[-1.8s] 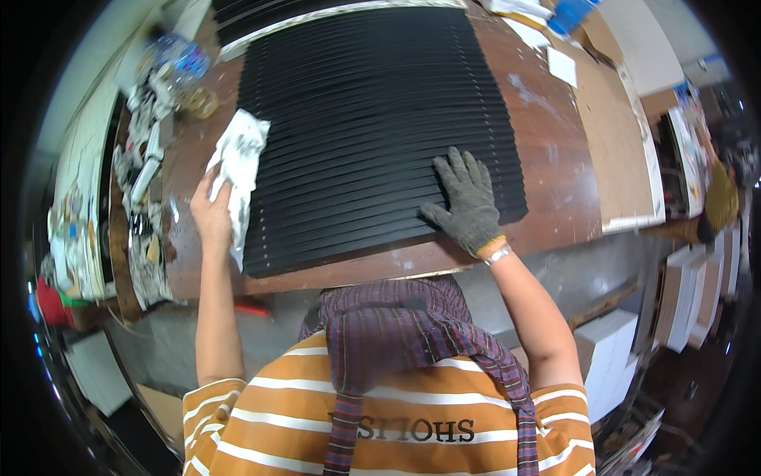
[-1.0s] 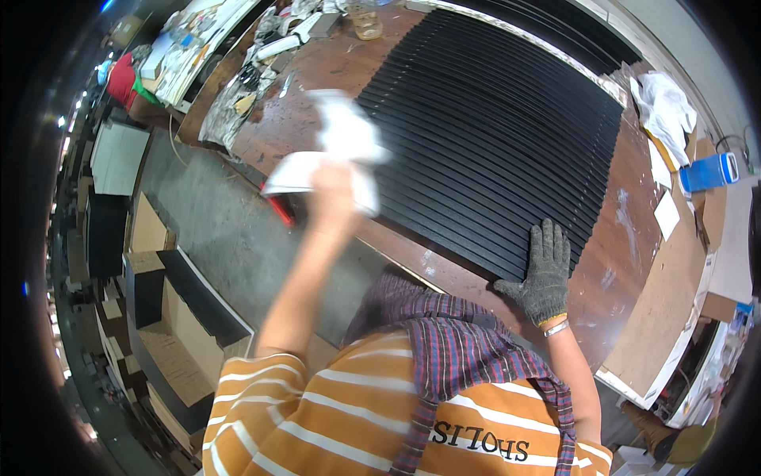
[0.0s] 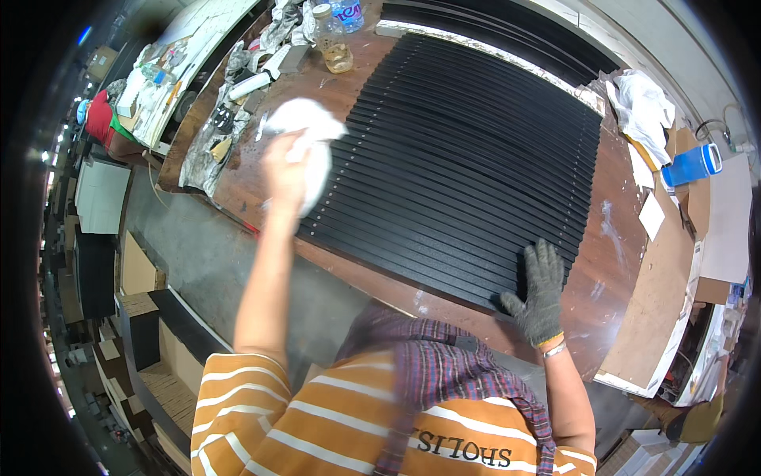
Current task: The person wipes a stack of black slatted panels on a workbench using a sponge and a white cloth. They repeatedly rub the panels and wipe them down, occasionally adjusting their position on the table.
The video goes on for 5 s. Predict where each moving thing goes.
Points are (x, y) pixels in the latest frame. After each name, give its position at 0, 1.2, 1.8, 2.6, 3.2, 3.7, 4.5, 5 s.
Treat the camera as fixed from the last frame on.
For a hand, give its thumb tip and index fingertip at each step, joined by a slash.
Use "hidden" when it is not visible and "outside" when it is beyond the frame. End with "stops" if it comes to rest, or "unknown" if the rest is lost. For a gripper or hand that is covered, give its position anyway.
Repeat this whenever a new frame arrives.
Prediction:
stained white wiping cloth: (303, 143) (366, 148) (514, 197) (531, 201) (526, 207) (583, 223) (531, 184) (613, 259)
left hand: (312, 153)/(310, 138) (368, 141)/(372, 136) (505, 198)/(516, 190) (522, 188)/(525, 177) (460, 216)/(481, 188) (461, 190)/(477, 163) (462, 111)/(465, 91) (467, 120)/(469, 98)
right hand: (504, 294)/(533, 247) (533, 234)/(562, 201) (520, 218)/(555, 192) (518, 228)/(547, 219) (461, 203)/(475, 185) (558, 193)/(561, 190) (462, 163)/(473, 149) (596, 209)/(595, 209)

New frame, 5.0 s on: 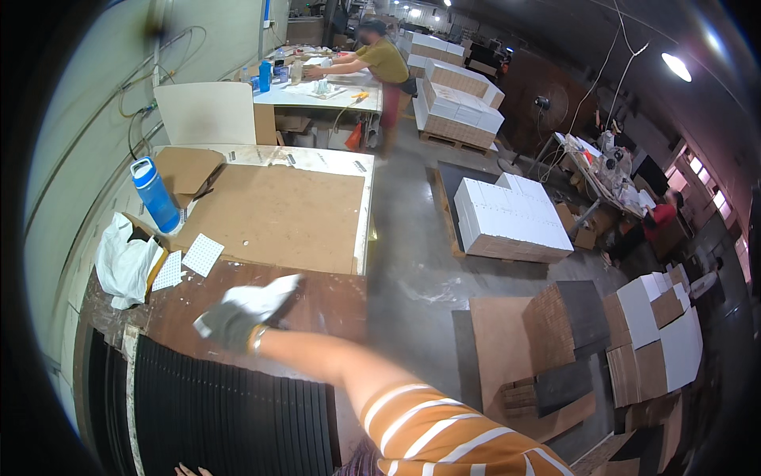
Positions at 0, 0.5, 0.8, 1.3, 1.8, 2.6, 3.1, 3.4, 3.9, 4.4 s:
stained white wiping cloth: (247, 305) (200, 369) (209, 325) (221, 327) (206, 372) (196, 423) stops
right hand: (212, 341)/(213, 340) (200, 419)/(188, 412) (184, 365)/(177, 360) (202, 362)/(200, 359) (208, 414)/(203, 412) (205, 422)/(191, 409) (212, 421)/(196, 411) stops

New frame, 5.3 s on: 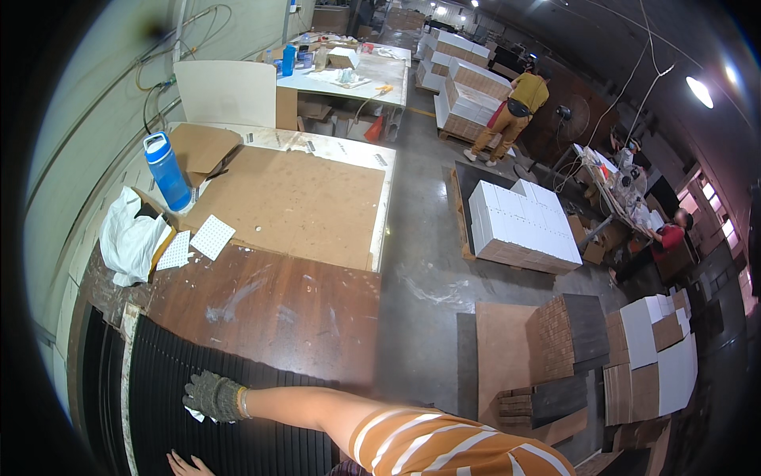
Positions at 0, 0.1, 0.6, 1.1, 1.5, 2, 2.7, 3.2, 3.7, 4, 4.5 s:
stained white wiping cloth: (197, 414) (198, 414) (197, 412) (267, 351) (396, 408) (337, 420) (369, 377) (436, 371) (411, 379) (374, 388) (353, 391)
right hand: (208, 408)/(194, 397) (208, 409)/(194, 397) (205, 410)/(192, 396) (274, 354)/(262, 324) (391, 391)/(378, 380) (341, 417)/(326, 410) (393, 355)/(387, 339) (466, 380)/(467, 359) (434, 380)/(432, 362) (359, 381)/(353, 363) (372, 364)/(362, 347)

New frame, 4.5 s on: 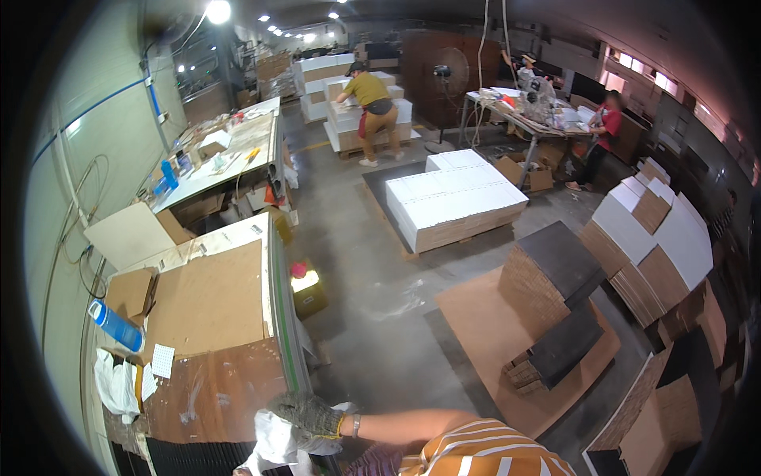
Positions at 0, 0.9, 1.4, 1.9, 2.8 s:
stained white wiping cloth: (276, 445) (280, 398) (280, 430) (276, 432) (187, 475)
left hand: (249, 471)/(243, 463) (291, 433)/(273, 424) (258, 448)/(263, 446) (290, 463)/(285, 463) unknown
right hand: (281, 418)/(268, 407) (285, 394)/(269, 385) (288, 406)/(276, 404) (272, 415)/(247, 410) (166, 353)/(128, 341)

